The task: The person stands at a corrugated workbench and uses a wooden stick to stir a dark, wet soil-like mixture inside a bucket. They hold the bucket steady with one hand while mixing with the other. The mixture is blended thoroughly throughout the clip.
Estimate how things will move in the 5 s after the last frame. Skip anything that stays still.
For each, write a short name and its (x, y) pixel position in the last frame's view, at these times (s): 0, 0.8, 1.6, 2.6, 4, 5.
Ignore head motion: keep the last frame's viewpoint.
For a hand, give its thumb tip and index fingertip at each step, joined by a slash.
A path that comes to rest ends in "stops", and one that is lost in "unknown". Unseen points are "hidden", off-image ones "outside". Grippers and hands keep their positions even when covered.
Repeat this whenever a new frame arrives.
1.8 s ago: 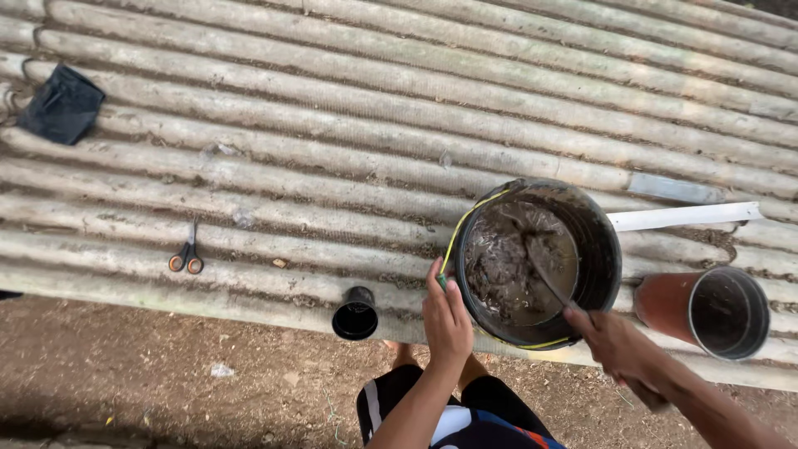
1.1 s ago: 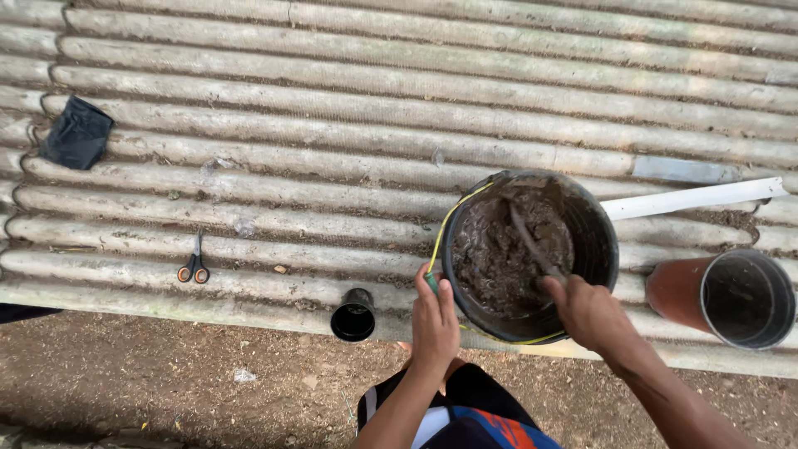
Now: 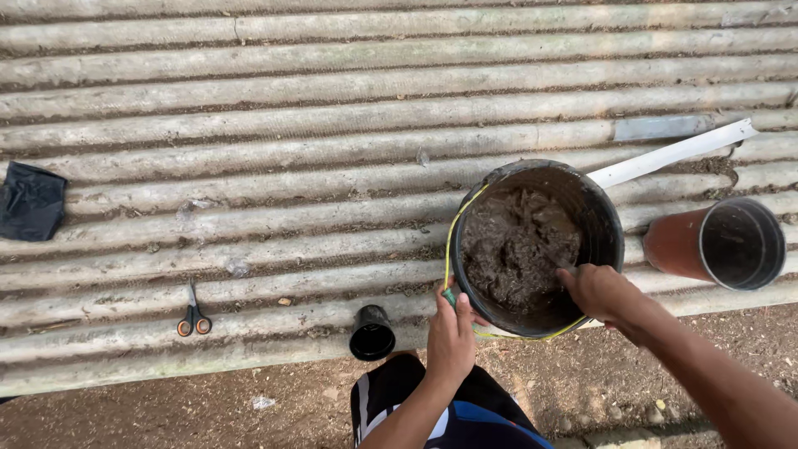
muddy trowel with wooden handle: (567, 279) (592, 311) (570, 249) (561, 295) (599, 315) (578, 329)
right hand: (551, 268)/(564, 280) (595, 327)/(614, 362) (560, 256)/(587, 272) (561, 301)/(578, 331) (600, 326)/(611, 356) (564, 309)/(587, 345)

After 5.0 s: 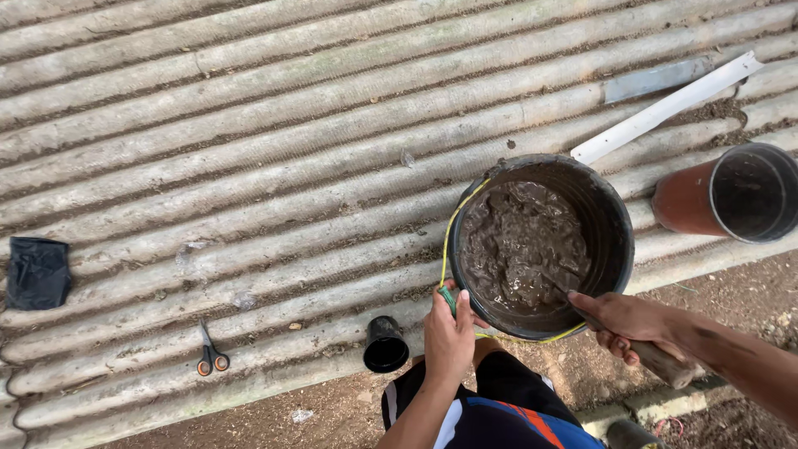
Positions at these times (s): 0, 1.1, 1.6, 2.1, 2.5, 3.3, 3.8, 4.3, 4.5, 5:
muddy trowel with wooden handle: (589, 313) (569, 242) (603, 280) (597, 336) (550, 285) (604, 304) (553, 265) (590, 282) (602, 310) (552, 252)
right hand: (572, 295)/(601, 329) (548, 253)/(578, 255) (594, 280)/(619, 308) (606, 360)/(631, 377) (533, 297)/(557, 305) (610, 313)/(636, 347) (544, 268)/(567, 280) (591, 286)/(615, 316) (604, 322)/(629, 355) (545, 253)/(569, 263)

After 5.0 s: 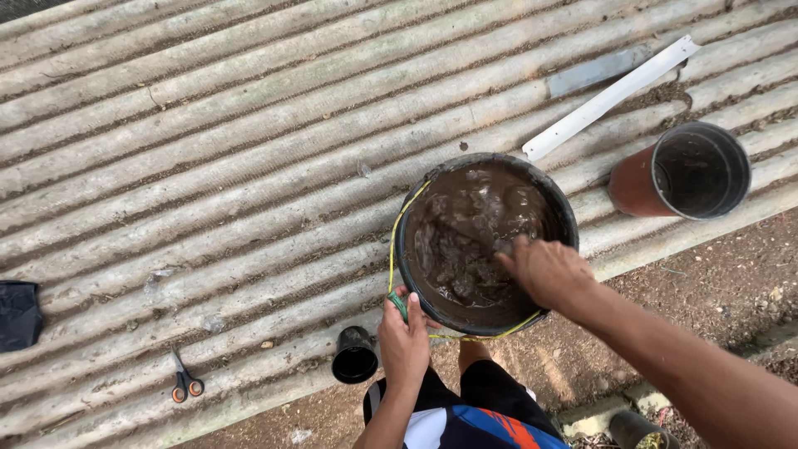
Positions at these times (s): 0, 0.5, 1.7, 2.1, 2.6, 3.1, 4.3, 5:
muddy trowel with wooden handle: (506, 251) (528, 293) (521, 281) (561, 313) (529, 262) (535, 285) (531, 258) (550, 301)
right hand: (498, 252)/(524, 260) (521, 296)/(545, 322) (487, 260)/(513, 290) (572, 324)/(597, 354) (522, 258)/(551, 288) (543, 290)/(565, 323) (532, 258)/(559, 290) (559, 318)/(575, 329)

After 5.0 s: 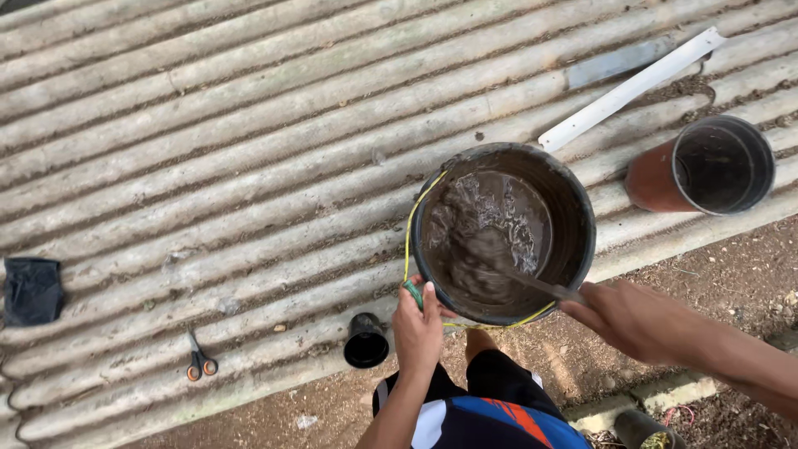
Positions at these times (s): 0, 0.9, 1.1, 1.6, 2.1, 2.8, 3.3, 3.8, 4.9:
muddy trowel with wooden handle: (564, 293) (562, 280) (593, 294) (521, 239) (576, 262) (554, 270) (535, 242) (547, 272) (568, 298)
right hand: (572, 310)/(588, 322) (566, 285)/(578, 310) (605, 307)/(635, 324) (506, 231)/(528, 261) (582, 273)/(608, 286) (557, 270)/(587, 302) (528, 243)/(565, 268) (555, 278)/(576, 312) (577, 304)/(603, 336)

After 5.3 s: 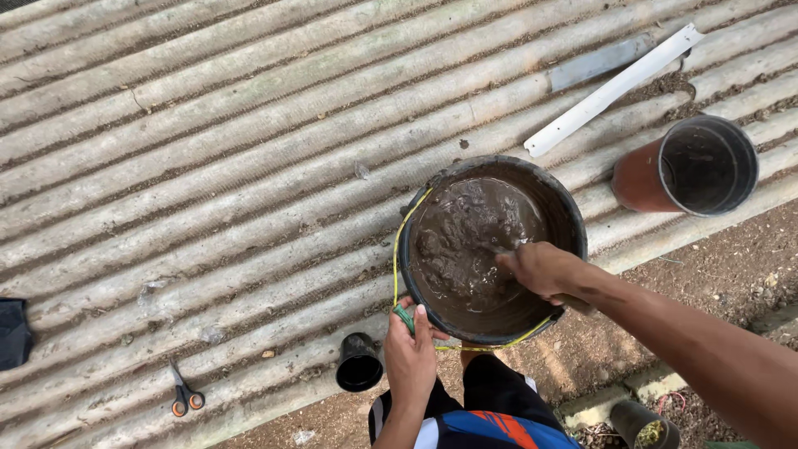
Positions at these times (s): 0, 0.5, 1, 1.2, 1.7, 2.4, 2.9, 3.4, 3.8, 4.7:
muddy trowel with wooden handle: (521, 267) (575, 293) (523, 288) (532, 288) (497, 284) (551, 272) (556, 321) (505, 248) (506, 245) (510, 239)
right hand: (499, 259)/(525, 285) (581, 303)/(605, 325) (501, 271)/(515, 294) (528, 291)/(551, 325) (491, 285)/(515, 289) (546, 272)/(569, 295) (568, 339)/(588, 350) (497, 252)/(526, 257) (510, 256)/(531, 277) (512, 243)/(527, 274)

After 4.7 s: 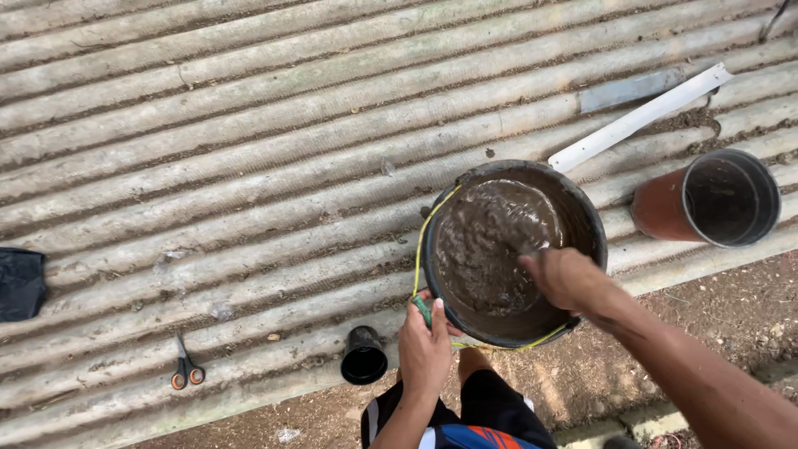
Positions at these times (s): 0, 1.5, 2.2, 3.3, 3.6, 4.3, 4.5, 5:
muddy trowel with wooden handle: (529, 253) (534, 249) (540, 279) (562, 278) (562, 325) (610, 336) (599, 350) (561, 313)
right hand: (531, 257)/(542, 290) (532, 263)/(552, 282) (539, 286)/(561, 319) (559, 291)/(570, 319) (565, 329)/(571, 365) (618, 360)/(639, 392) (613, 366)/(631, 400) (562, 306)/(590, 349)

